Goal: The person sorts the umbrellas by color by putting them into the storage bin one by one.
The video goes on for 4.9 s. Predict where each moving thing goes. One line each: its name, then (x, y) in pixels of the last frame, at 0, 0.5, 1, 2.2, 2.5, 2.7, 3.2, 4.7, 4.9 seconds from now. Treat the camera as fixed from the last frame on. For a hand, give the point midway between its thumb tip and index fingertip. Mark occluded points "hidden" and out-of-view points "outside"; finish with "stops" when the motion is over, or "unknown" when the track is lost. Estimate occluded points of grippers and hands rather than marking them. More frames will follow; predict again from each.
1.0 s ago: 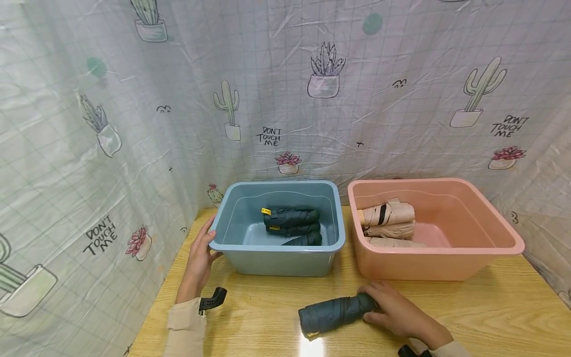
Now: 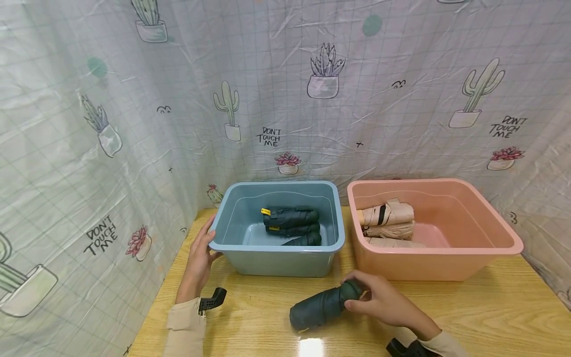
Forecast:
dark green folded umbrella: (325, 305) (318, 307) (314, 297) (301, 245) (295, 223) (294, 216) (282, 213) (291, 229) (292, 230)
right hand: (342, 297) (333, 297) (326, 290) (321, 235) (317, 216) (312, 207) (294, 201) (296, 214) (298, 212)

